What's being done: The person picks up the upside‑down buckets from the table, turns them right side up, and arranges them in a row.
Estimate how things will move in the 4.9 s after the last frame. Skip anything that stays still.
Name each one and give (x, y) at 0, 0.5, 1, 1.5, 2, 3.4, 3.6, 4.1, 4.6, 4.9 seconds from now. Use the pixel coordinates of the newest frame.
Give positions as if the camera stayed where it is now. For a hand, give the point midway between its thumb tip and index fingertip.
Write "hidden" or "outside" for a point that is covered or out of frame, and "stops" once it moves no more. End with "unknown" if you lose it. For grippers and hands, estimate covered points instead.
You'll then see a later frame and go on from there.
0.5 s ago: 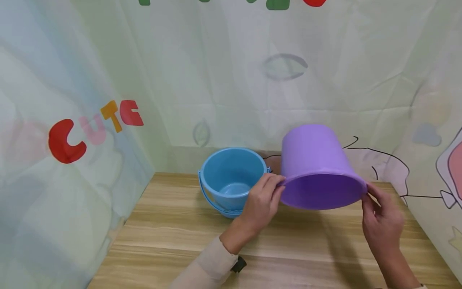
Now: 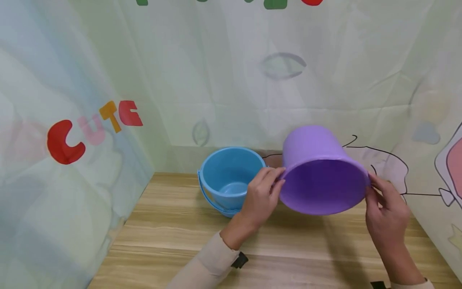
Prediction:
purple plastic bucket: (320, 169) (320, 175) (321, 182) (321, 183) (320, 184) (318, 194) stops
left hand: (275, 174) (274, 168) (276, 164) (275, 160) (277, 159) (275, 166) (275, 167) (275, 167) (278, 166) (280, 165)
right hand: (356, 179) (355, 175) (353, 171) (351, 169) (347, 165) (337, 172) stops

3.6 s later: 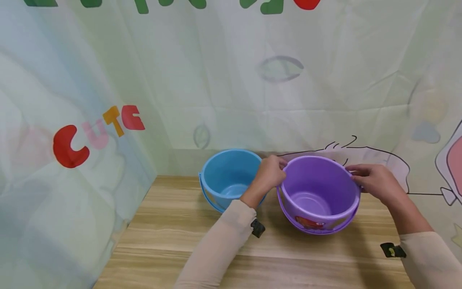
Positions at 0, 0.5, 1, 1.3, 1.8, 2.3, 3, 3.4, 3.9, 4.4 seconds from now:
left hand: (275, 168) (275, 168) (278, 167) (280, 166) (278, 179) (277, 183) (275, 177) (275, 175) stops
right hand: (337, 173) (334, 173) (332, 173) (335, 173) (338, 181) (338, 186) (336, 182) (335, 180) stops

